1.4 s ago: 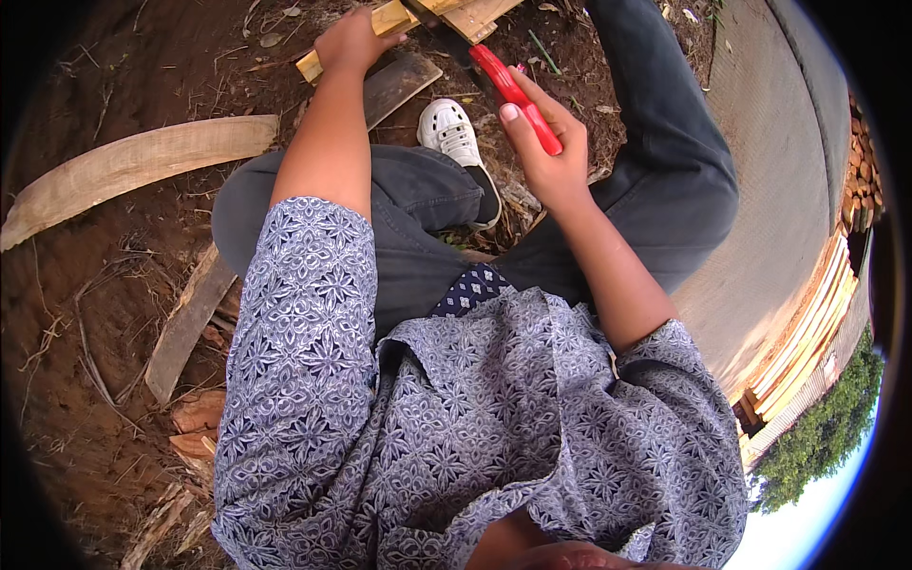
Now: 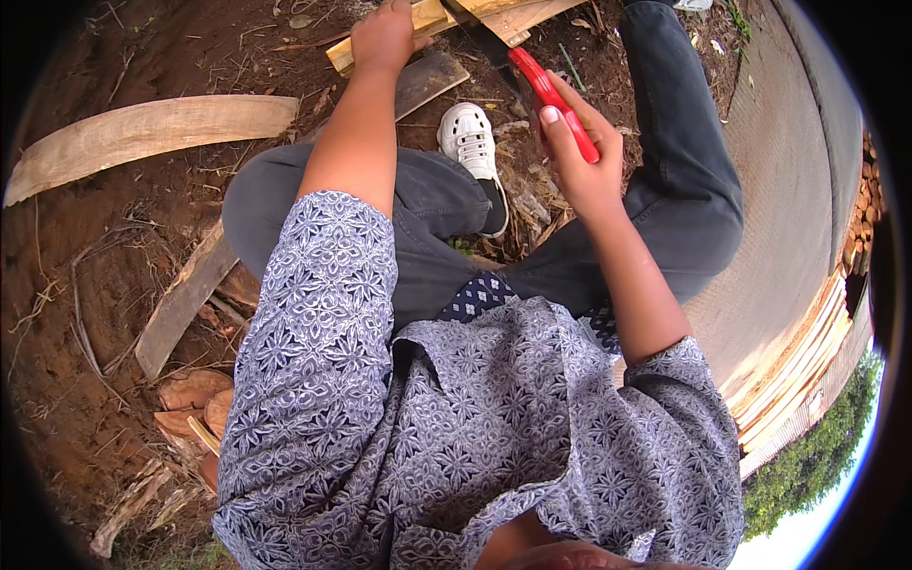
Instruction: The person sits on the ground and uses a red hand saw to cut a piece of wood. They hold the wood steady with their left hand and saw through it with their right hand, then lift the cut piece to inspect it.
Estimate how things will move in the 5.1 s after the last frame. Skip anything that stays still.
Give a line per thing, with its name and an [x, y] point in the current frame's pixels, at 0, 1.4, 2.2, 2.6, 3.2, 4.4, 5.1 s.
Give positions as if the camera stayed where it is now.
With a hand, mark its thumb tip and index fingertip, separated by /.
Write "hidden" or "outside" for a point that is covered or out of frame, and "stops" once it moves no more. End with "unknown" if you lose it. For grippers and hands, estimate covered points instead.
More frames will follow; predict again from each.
red-handled hand saw: [513, 63] [529, 73] [538, 89] [478, 12] [469, 9] [475, 13] outside
long yellow wood plank: [492, 4] hidden hidden hidden outside outside outside
left hand: [409, 22]/[400, 13] [420, 37]/[398, 9] [419, 35]/[400, 10] [411, 27]/[397, 5] [441, 34]/[421, 9] [445, 37]/[421, 12] [441, 41]/[414, 19]
right hand: [545, 112]/[549, 81] [553, 119]/[557, 86] [561, 142]/[566, 103] [464, 12]/outside [501, 29]/[498, 9] [505, 31]/[500, 12] [483, 3]/outside

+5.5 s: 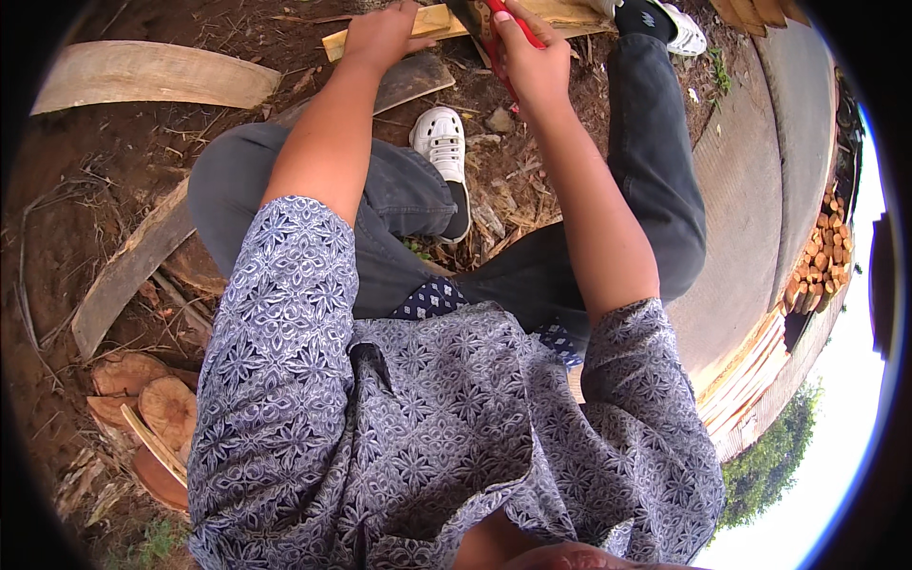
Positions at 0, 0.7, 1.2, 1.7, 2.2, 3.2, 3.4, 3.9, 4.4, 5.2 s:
red-handled hand saw: [487, 17] [479, 18] [473, 15] [474, 16] [476, 16] [475, 16] [478, 22] [520, 47] [482, 30] [473, 46]
left hand: [429, 41]/[409, 12] [444, 43]/[417, 16] [446, 43]/[420, 16] [447, 43]/[422, 16] [444, 45]/[420, 16] [443, 43]/[421, 15] [438, 41]/[417, 15] [425, 41]/[400, 17] [416, 43]/[385, 22] [417, 42]/[399, 22]
right hand: [497, 16]/[492, 5] [510, 28]/[512, 14] [511, 28]/[506, 13] unknown

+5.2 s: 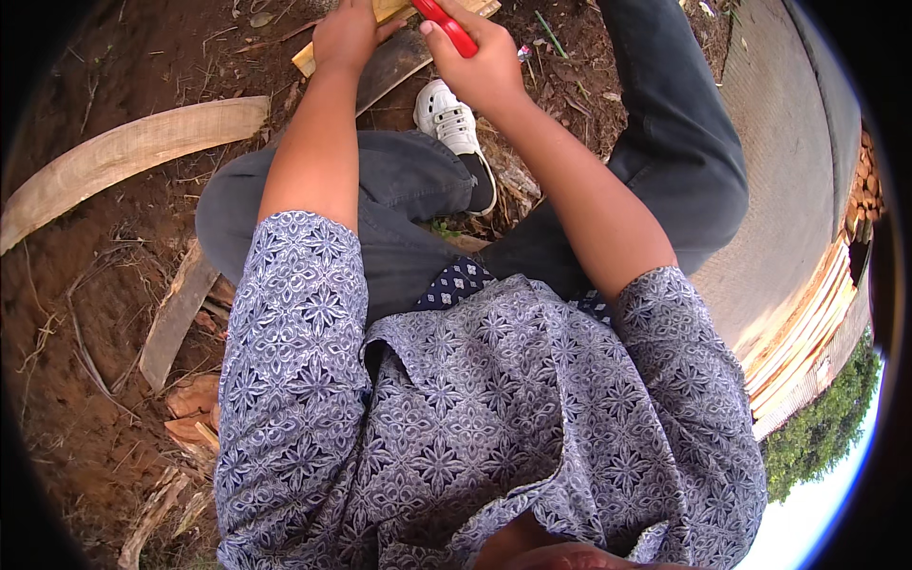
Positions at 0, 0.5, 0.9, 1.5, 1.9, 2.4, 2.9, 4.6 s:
red-handled hand saw: [428, 9] [480, 75] [416, 6] outside [500, 77] [423, 11] [415, 22] [423, 57]
short yellow wood piece: [353, 28] [357, 29] [346, 27] [351, 25] [340, 36] [339, 33] [340, 31] [169, 279]
left hand: [388, 21]/[361, 8] [382, 22]/[357, 15] [365, 13]/[355, 11] [389, 19]/[360, 6] [391, 25]/[358, 11] [394, 18]/[361, 5] [383, 15]/[355, 0] [177, 212]/[155, 206]
right hand: [427, 28]/[435, 2] [500, 132]/[506, 80] [406, 6]/outside [437, 6]/outside [521, 133]/[529, 85] [428, 42]/[439, 10] [420, 77]/[434, 30] [442, 83]/[432, 68]

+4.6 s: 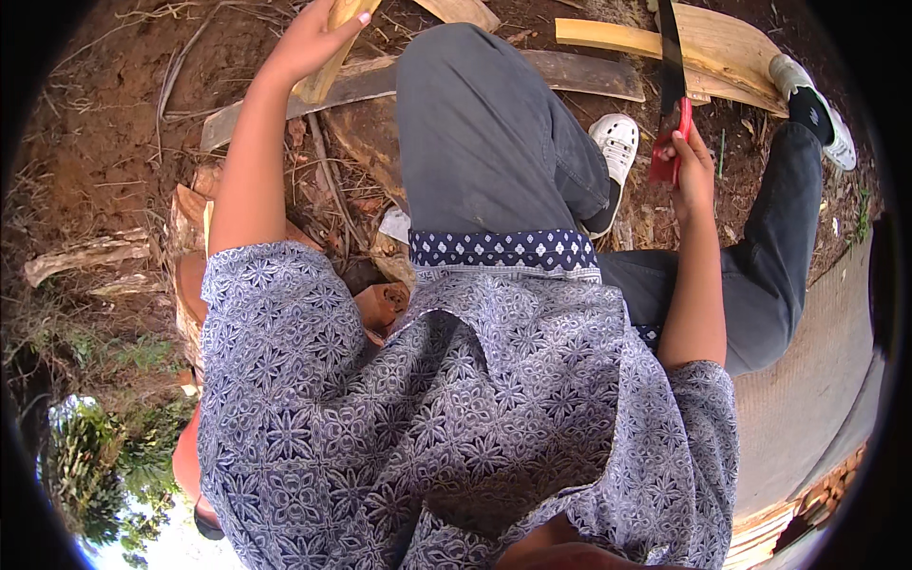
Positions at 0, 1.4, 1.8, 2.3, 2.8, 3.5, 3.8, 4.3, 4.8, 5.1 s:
red-handled hand saw: [674, 97] [667, 89] [670, 92] [672, 135] [677, 110] [673, 120] [683, 128] [677, 119] [676, 124] [669, 111]
short yellow wood piece: [328, 50] [374, 143] stops
long yellow wood plank: [653, 46] [669, 51] [670, 53] [662, 55] [638, 52] [624, 52] hidden hidden hidden hidden
left hand: [368, 13]/outside [592, 62]/[585, 20] [605, 54]/[586, 25] [608, 54]/[588, 28] [610, 51]/[589, 30] [610, 49]/[587, 27] [612, 47]/[588, 25] stops
right hand: [672, 130]/[671, 111] [666, 121]/[675, 108] [669, 123]/[678, 110] [665, 174]/[678, 157] [674, 141]/[686, 128] [672, 152]/[682, 139] [678, 162]/[689, 148] [677, 151]/[687, 136] [674, 156]/[685, 143] [667, 139]/[681, 124]

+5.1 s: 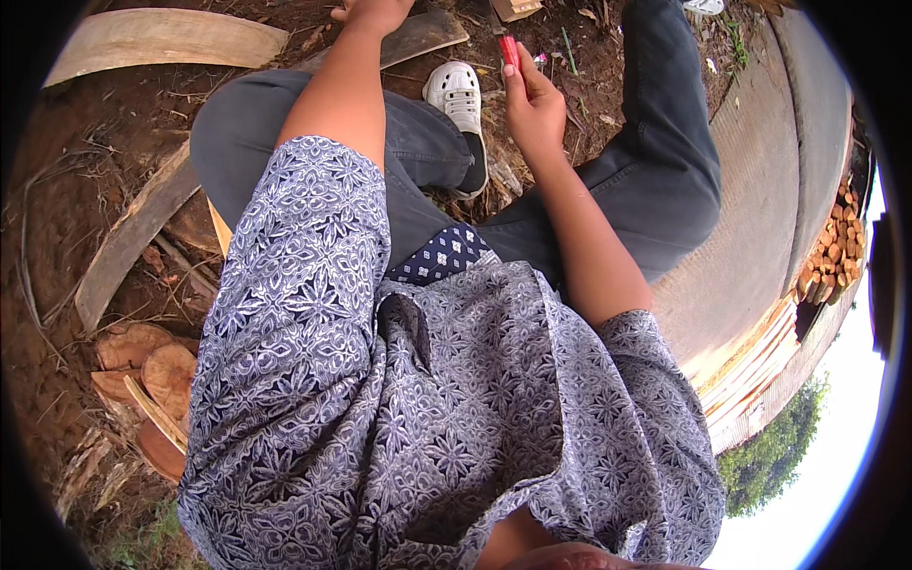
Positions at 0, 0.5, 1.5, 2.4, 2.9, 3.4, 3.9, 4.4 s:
red-handled hand saw: [503, 38] [509, 64] [522, 76] [554, 35] [554, 6] [549, 9] [560, 55] outside
right hand: [509, 67]/[519, 46] [515, 103]/[524, 80] [531, 125]/[538, 102] [578, 118]/[595, 67] [578, 70]/[591, 36] [573, 73]/[583, 38] [578, 137]/[595, 86] outside

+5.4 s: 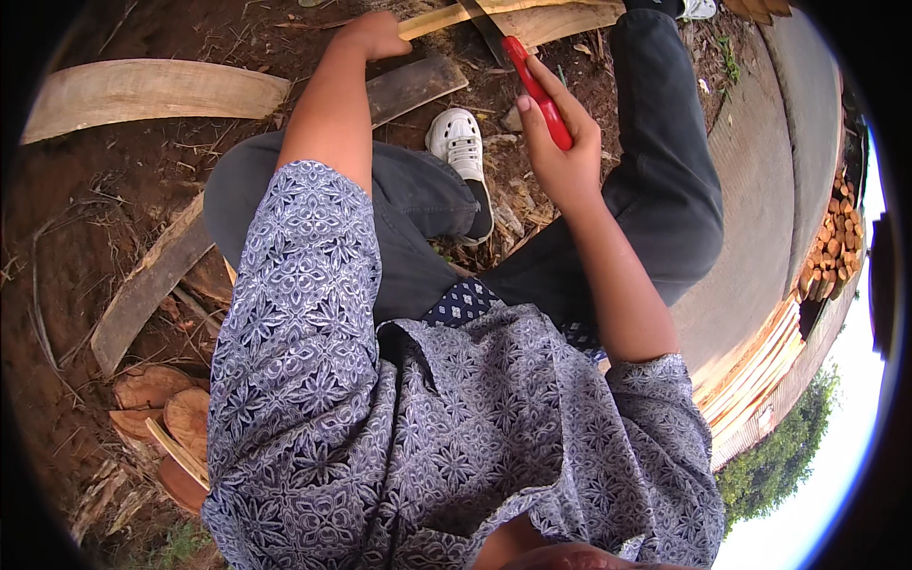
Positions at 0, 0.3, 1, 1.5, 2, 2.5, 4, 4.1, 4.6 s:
red-handled hand saw: [506, 46] [513, 62] [528, 33] [515, 29] [512, 35] [505, 17] [549, 96] [559, 89] [511, 30]
long yellow wood plank: [470, 10] [466, 9] [456, 2] [450, 6] [433, 9] [423, 15] [454, 12] [460, 10] [468, 7]
left hand: [402, 47]/[393, 36] [401, 45]/[390, 41] [415, 39]/[390, 27] [440, 13]/[394, 18] outside/[387, 17] [411, 1]/[386, 18] [425, 3]/[398, 23] [429, 2]/[402, 21] [432, 0]/[401, 21]
right hand: [523, 102]/[534, 62] [530, 119]/[543, 77] [548, 84]/[561, 50] [534, 69]/[544, 41] [530, 83]/[542, 50] [511, 50]/[525, 22] [567, 159]/[578, 116] [579, 157]/[591, 113] [519, 75]/[529, 42]

